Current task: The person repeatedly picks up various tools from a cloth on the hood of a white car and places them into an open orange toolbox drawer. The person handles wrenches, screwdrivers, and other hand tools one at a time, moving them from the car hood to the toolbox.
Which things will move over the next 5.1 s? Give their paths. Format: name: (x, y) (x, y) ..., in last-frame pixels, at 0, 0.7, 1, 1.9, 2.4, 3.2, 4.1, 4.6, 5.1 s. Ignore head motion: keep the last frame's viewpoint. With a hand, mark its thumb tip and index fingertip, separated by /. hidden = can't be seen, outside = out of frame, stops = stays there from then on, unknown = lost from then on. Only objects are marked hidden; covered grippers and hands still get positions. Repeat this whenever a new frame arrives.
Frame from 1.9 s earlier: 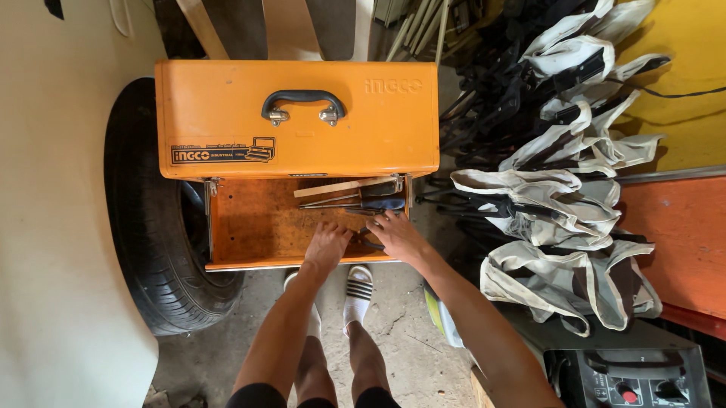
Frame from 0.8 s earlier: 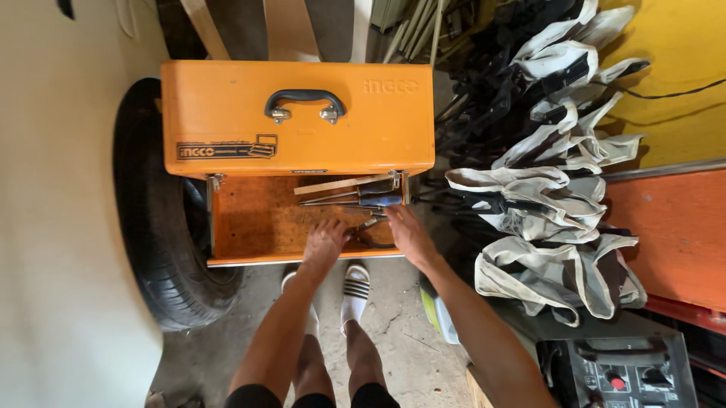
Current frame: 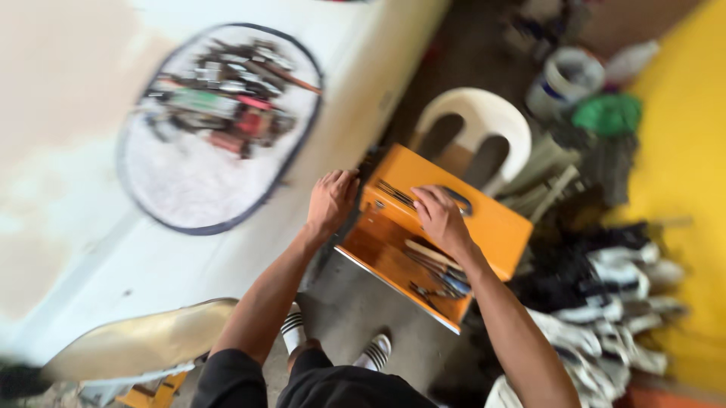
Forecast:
blue-handled pointed pliers: (147, 110) (147, 110) (143, 133) (326, 161) (440, 237) (446, 281) (443, 287) (443, 287) hidden
left hand: (356, 180)/(355, 173) (175, 162)/(173, 163) (169, 144)/(166, 154) (325, 172)/(326, 169) (442, 241)/(439, 240) (431, 282)/(427, 273) (444, 266)/(452, 255) (439, 210)/(441, 197) (297, 187)/(297, 181)
right hand: (415, 203)/(413, 190) (233, 186)/(228, 177) (224, 180)/(221, 171) (335, 185)/(337, 175) (440, 256)/(446, 242) (450, 297)/(458, 281) (473, 274)/(482, 261) (477, 234)/(489, 215) (347, 207)/(347, 192)

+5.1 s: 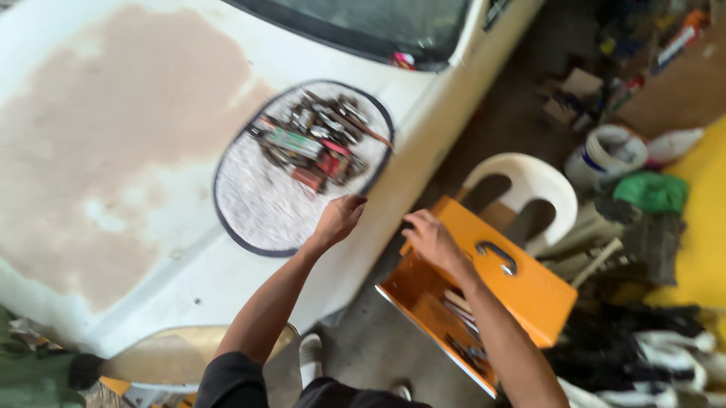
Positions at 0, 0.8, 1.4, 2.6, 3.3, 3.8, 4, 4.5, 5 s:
clear plastic case with green label: (294, 142) (298, 148) (305, 151) (462, 321) (463, 346) (463, 348) (463, 348) (463, 348) hidden
left hand: (363, 206)/(363, 201) (272, 177)/(277, 172) (280, 176)/(285, 171) (447, 310)/(444, 307) (442, 345)/(443, 336) (463, 287)/(464, 267) (454, 249)/(453, 227) (345, 199)/(341, 191) (281, 184)/(284, 180)
right hand: (405, 231)/(407, 218) (310, 164)/(312, 147) (311, 170)/(321, 149) (482, 340)/(484, 336) (480, 357)/(481, 354) (506, 306)/(517, 294) (497, 260)/(509, 246) (391, 210)/(392, 196) (301, 183)/(305, 159)

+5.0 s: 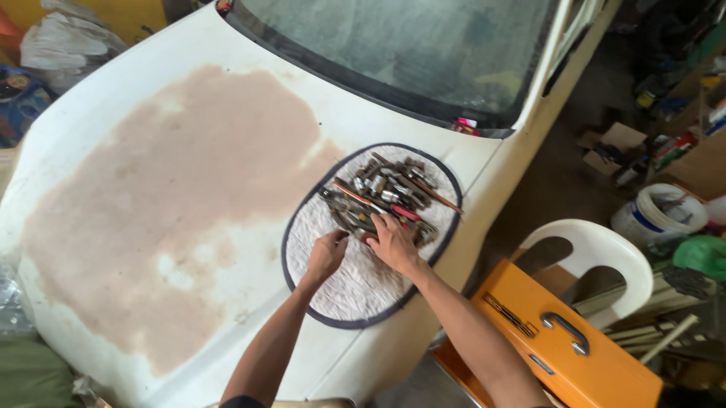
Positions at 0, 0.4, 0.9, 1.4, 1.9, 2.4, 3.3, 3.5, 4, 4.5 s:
black long-nose pliers: (344, 220) (344, 220) (313, 225) (322, 228) (325, 223) (321, 224) (369, 218) (399, 220) (522, 300) (590, 373)
snap-ring pliers with dark handles: (352, 213) (352, 213) (352, 213) (352, 213) (352, 213) (352, 219) (395, 213) (440, 229) (563, 335) (607, 392)
left hand: (345, 238)/(347, 234) (344, 236)/(347, 233) (323, 224)/(330, 226) (334, 229)/(337, 233) (340, 223)/(339, 228) (335, 226)/(336, 228) (379, 232)/(382, 230) (413, 235)/(412, 232) (539, 315)/(531, 313) (607, 395)/(600, 392)
right hand: (370, 240)/(375, 215) (358, 228)/(360, 213) (339, 224)/(340, 217) (361, 221)/(361, 216) (362, 229)/(363, 223) (373, 225)/(371, 223) (396, 226)/(384, 216) (431, 238)/(424, 228) (548, 334)/(548, 322) outside/(608, 403)

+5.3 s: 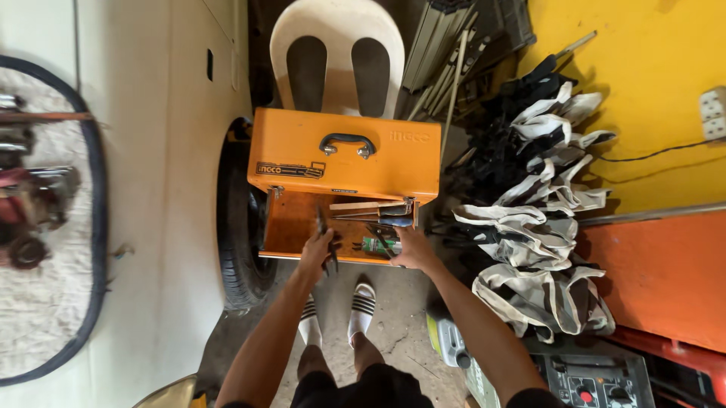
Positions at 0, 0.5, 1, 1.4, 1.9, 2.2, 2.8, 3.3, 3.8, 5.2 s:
black long-nose pliers: (324, 235) (336, 245) (352, 233) (380, 235) (384, 228) (382, 235) stops
snap-ring pliers with dark handles: (382, 238) (378, 215) (384, 220) stops
red-brown cylindrical tool with metal tip: (19, 253) (19, 253) (19, 253) (19, 253) (19, 253) (19, 253) (19, 253) (19, 253) (17, 265) (160, 216)
left hand: (331, 231)/(336, 231) (336, 240)/(340, 240) (353, 234)/(356, 234) (376, 230)/(374, 227) (365, 229)/(367, 228) (364, 231)/(365, 228) (314, 210)/(314, 201) (90, 270)/(91, 260) (30, 252)/(20, 277) (155, 206)/(163, 210)
right hand: (393, 264)/(395, 225) (391, 229)/(381, 205) (377, 226)/(379, 208) (396, 237)/(397, 216) (407, 232)/(399, 215) (411, 229)/(405, 214) (378, 204)/(370, 188) (182, 247)/(171, 230) (42, 282)/(26, 269) (185, 227)/(180, 213)

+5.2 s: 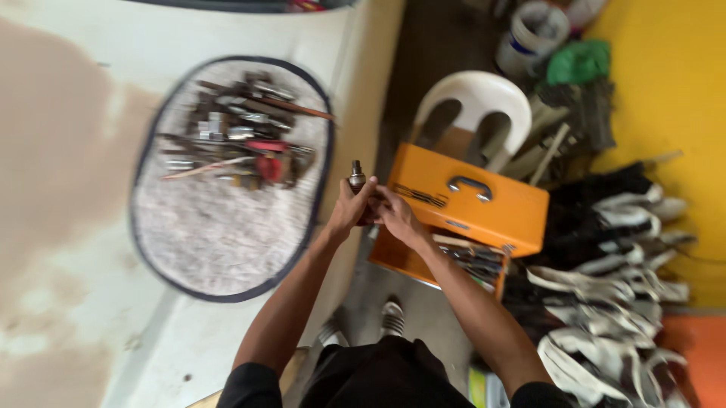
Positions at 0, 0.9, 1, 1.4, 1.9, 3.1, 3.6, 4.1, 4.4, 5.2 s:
red-brown cylindrical tool with metal tip: (360, 190) (393, 237) (393, 232) (388, 232) (386, 222) hidden hidden hidden hidden hidden
white and orange toothbrush: (206, 169) (206, 169) (206, 169) (206, 169) (206, 169) (206, 169) (217, 187) (190, 169) (209, 174) (403, 238)
stubby yellow and black screwdriver: (242, 180) (242, 180) (242, 180) (242, 180) (242, 180) (242, 180) (242, 180) (246, 200) (253, 187) (425, 244)
left hand: (372, 180)/(359, 187) (374, 240)/(374, 239) (376, 238)/(375, 238) (378, 240)/(375, 238) (379, 233)/(378, 227) (237, 204)/(230, 184) (226, 187)/(227, 175) (181, 177)/(178, 173) (203, 186)/(203, 186) (406, 233)/(404, 231)
right hand: (375, 204)/(370, 192) (388, 237)/(394, 238) (386, 235)/(390, 232) (385, 229)/(387, 229) (392, 232)/(390, 226) (268, 199)/(255, 176) (270, 194)/(266, 178) (252, 217)/(239, 200) (251, 200)/(246, 174) (418, 249)/(418, 248)

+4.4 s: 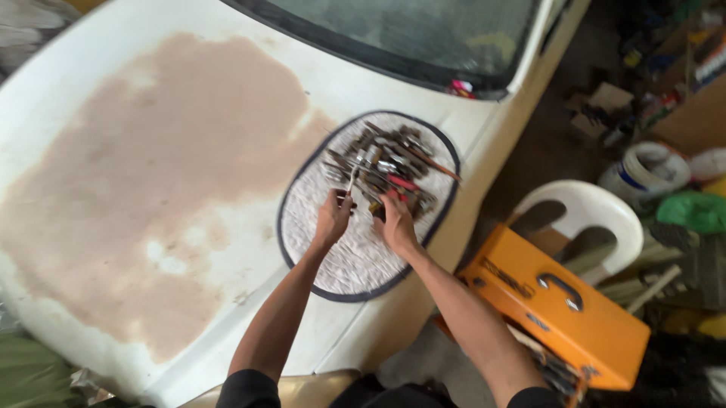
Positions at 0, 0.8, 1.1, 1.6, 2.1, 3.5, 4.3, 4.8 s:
white and orange toothbrush: (351, 187) (480, 311) (459, 321) (444, 332) hidden hidden hidden hidden
stubby yellow and black screwdriver: (378, 210) (503, 326) (485, 332) (459, 333) (450, 324) hidden hidden hidden
small chrome and black tool: hidden (315, 178) (315, 178) (315, 178) (315, 178) (315, 178) (332, 202) (348, 223)
left hand: (349, 193)/(346, 193) (486, 307)/(483, 304) (444, 323)/(442, 321) (440, 331)/(437, 324) (437, 327)/(435, 322) (398, 224)/(397, 219) (339, 203)/(335, 193) (346, 215)/(351, 218)
right hand: (377, 219)/(383, 197) (498, 325)/(498, 325) (488, 335)/(488, 328) (468, 340)/(465, 333) (454, 327)/(458, 315) (431, 232)/(431, 221) (377, 214)/(375, 198) (369, 214)/(368, 203)

